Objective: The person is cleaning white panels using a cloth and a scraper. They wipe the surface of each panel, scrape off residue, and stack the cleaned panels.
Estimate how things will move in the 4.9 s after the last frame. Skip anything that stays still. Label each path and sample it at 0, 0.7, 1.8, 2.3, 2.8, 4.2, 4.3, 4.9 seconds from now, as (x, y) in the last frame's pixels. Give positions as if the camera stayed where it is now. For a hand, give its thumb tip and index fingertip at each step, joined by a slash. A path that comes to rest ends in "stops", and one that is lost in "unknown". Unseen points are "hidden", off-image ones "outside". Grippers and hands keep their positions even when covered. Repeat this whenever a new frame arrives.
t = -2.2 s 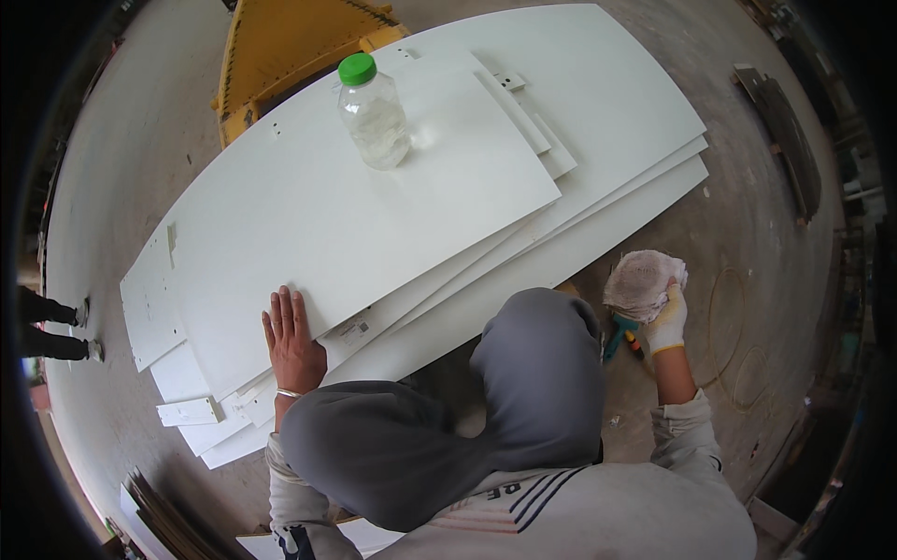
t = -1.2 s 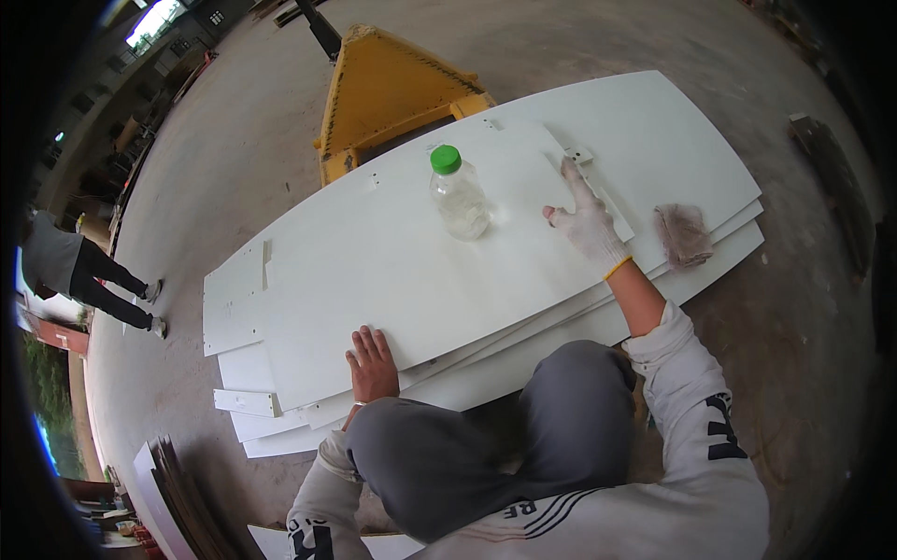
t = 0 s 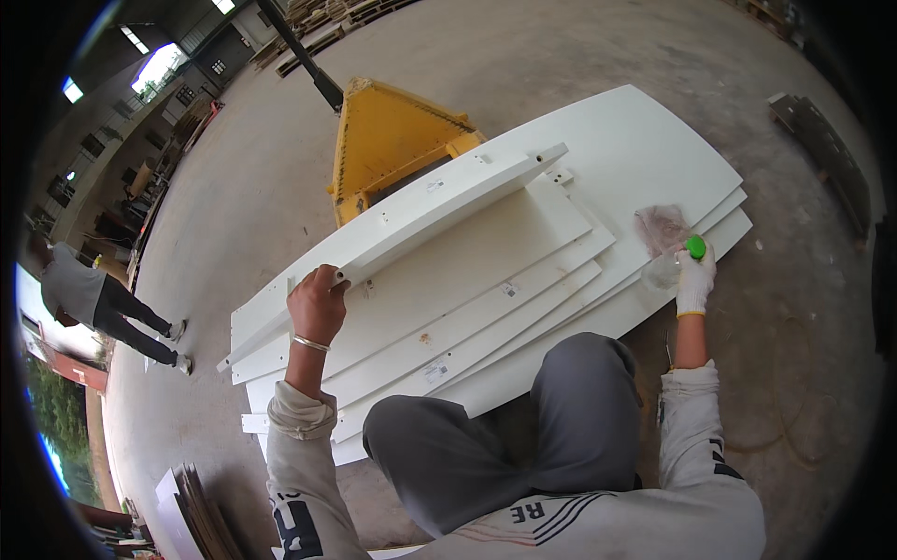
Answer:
clear bottle with green cap: (669, 267) (666, 282) hidden hidden hidden (656, 281) stops
white rectangular panel: (406, 238) (249, 437) outside outside outside outside stops
yellow air blow gun: (654, 359) (654, 359) (654, 359) (654, 359) (654, 359) (654, 359) (654, 359) (681, 367)
left hand: (342, 283)/(334, 275) (232, 472)/(219, 470) outside outside outside (367, 541)/(350, 544) (350, 520)/(331, 519) (430, 317)/(437, 287)

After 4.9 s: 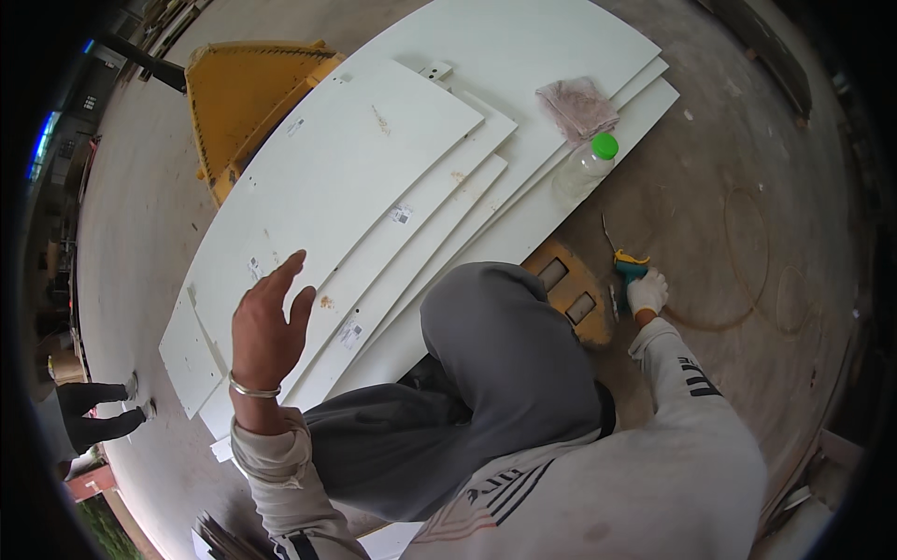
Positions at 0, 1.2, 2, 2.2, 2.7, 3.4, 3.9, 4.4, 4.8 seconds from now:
white rectangular panel: (322, 203) (322, 203) (322, 203) (322, 203) (322, 203) (322, 203) (361, 201) (332, 191) (310, 146)
yellow air blow gun: (628, 259) (589, 244) (482, 203) (536, 213) (600, 219) (528, 214) (538, 251) (521, 248) (519, 245)
left hand: (306, 293)/(301, 254) (322, 271)/(317, 248) (302, 280)/(295, 267) (305, 279)/(298, 265) (305, 285)/(298, 270) (332, 227)/(309, 203) (291, 191)/(270, 182) (268, 177)/(258, 191) (222, 145)/(204, 153)
right hand: (638, 278)/(650, 267) (604, 263)/(607, 249) (500, 223)/(521, 211) (554, 234)/(572, 226) (612, 248)/(618, 244) (542, 237)/(551, 232) (556, 274)/(550, 259) (530, 270)/(538, 260) (529, 267)/(540, 257)

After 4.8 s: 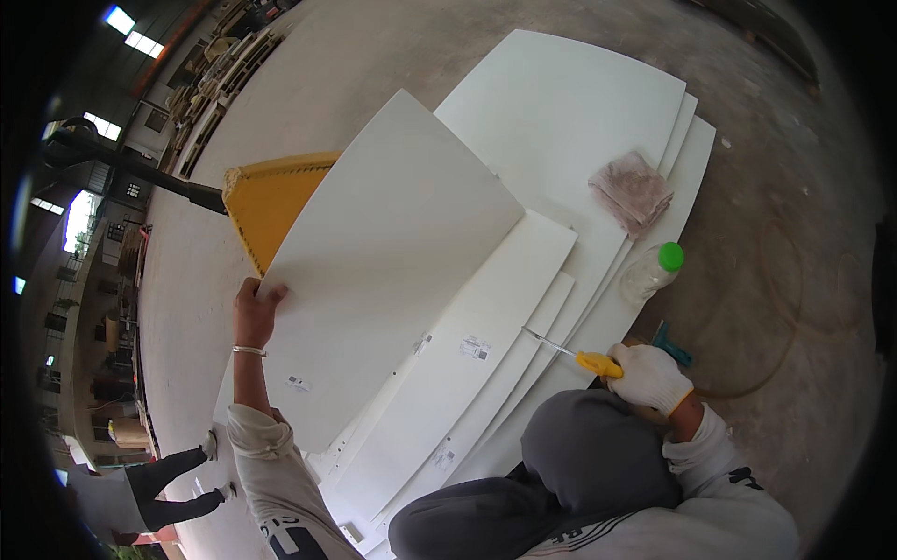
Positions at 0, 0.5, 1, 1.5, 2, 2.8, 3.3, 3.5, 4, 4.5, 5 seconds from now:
white rectangular panel: (371, 266) (374, 319) (378, 344) (393, 338) (399, 307) (394, 341) (395, 356) (410, 352) (399, 351) (321, 330) (302, 313)
yellow air blow gun: (596, 364) (604, 352) (623, 355) (617, 354) (621, 358) (609, 306) (599, 312) (613, 305) (616, 317) (602, 330) (589, 343)
left hand: (283, 286)/(266, 293) (316, 362)/(290, 371) (319, 367)/(285, 374) (341, 348)/(309, 357) (311, 277)/(311, 291) (427, 422)/(387, 390) (468, 442)/(424, 415) (483, 424)/(442, 396) (455, 398)/(437, 381) (278, 349)/(267, 357) (254, 324)/(235, 337)
right hand: (606, 379)/(616, 362) (617, 371)/(627, 354) (634, 375)/(638, 358) (626, 371)/(629, 354) (628, 375)/(635, 360) (612, 328)/(613, 301) (605, 337)/(605, 310) (614, 331)/(617, 306) (618, 342)/(623, 318) (605, 355)/(611, 330) (594, 366)/(601, 341)

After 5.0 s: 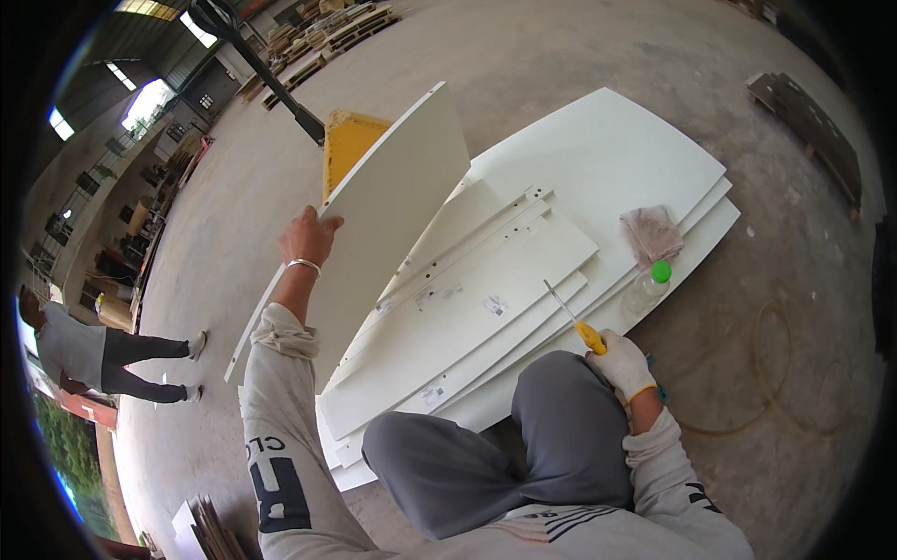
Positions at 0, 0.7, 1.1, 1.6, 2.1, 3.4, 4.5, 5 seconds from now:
white rectangular panel: (376, 231) (400, 238) (413, 230) (428, 223) (389, 221) (414, 322) (440, 316) (477, 298)
yellow air blow gun: (590, 336) (593, 339) (584, 324) (641, 333) (750, 278) (480, 336) (617, 345) (668, 433)
left hand: (338, 219)/(316, 223) (357, 237)/(333, 244) (356, 237)/(332, 245) (382, 235)/(358, 238) (378, 229)/(357, 235) (383, 383)/(362, 370) (342, 386)/(322, 383) (444, 250)/(432, 235)
right hand: (588, 355)/(600, 340) (599, 360)/(606, 356) (600, 341)/(604, 338) (644, 352)/(658, 353) (756, 300)/(763, 299) (515, 335)/(529, 333) (629, 368)/(623, 349) (673, 447)/(679, 422)

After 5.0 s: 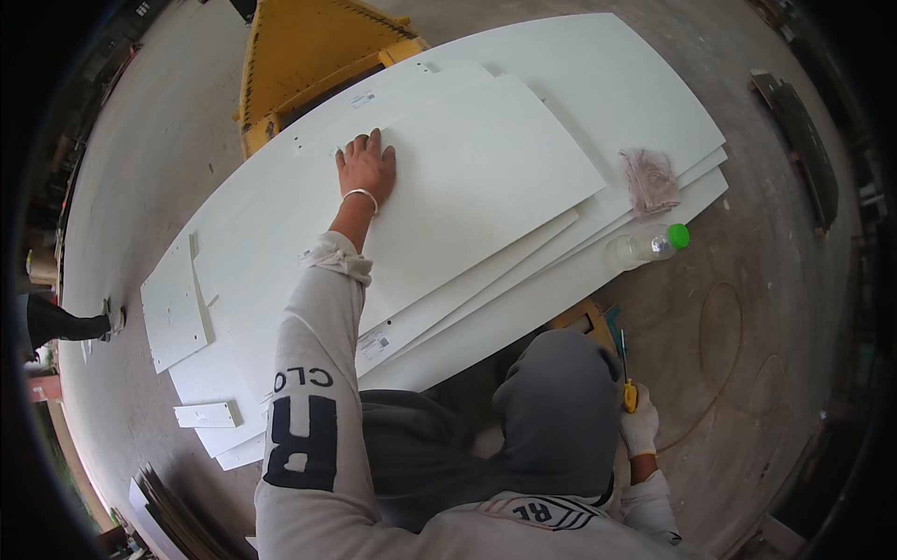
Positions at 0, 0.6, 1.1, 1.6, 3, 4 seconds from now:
yellow air blow gun: (629, 396) (638, 407) hidden hidden (621, 428) (621, 428)
teal scraper: (615, 329) (615, 329) (615, 329) (615, 329) (618, 319) (564, 226)
left hand: (389, 149)/(375, 129) (379, 159)/(376, 137) (380, 167)/(374, 144) (385, 165)/(375, 140) (396, 160)/(390, 135) (393, 201)/(379, 168)
right hand: (629, 408)/(637, 383) (634, 425)/(652, 409) (619, 434)/(641, 424) (628, 419)/(649, 411) (617, 341)/(628, 330) (568, 250)/(577, 222)

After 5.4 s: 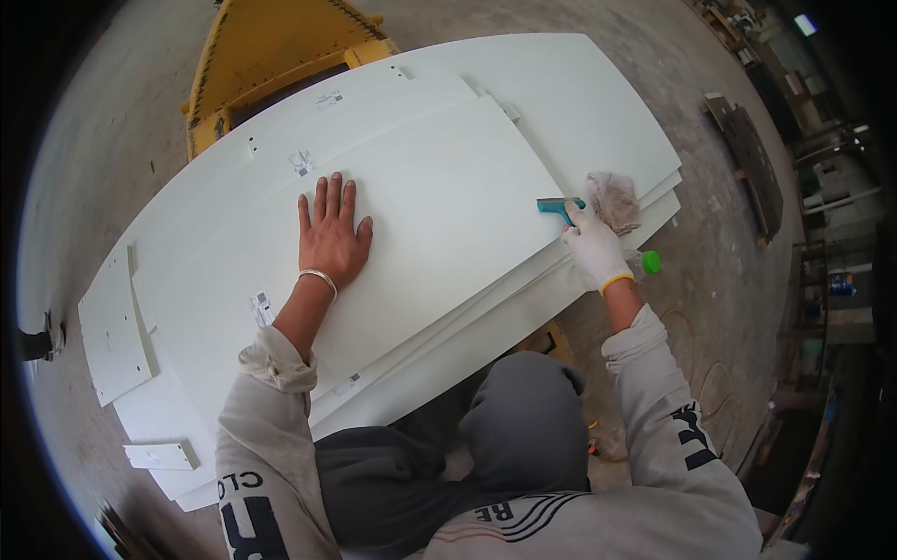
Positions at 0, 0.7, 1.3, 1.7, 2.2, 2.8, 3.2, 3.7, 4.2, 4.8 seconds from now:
teal scraper: (561, 207) (505, 116) (512, 113) (486, 115) (413, 136) (313, 181) (244, 225) (189, 272) (170, 281) (177, 277)
right hand: (570, 228)/(572, 206) (520, 122)/(504, 110) (522, 111)/(506, 105) (505, 114)/(487, 108) (429, 132)/(410, 132) (324, 174)/(304, 180) (248, 218)/(236, 222) (189, 264)/(182, 270) (175, 271)/(160, 291) (178, 259)/(167, 284)

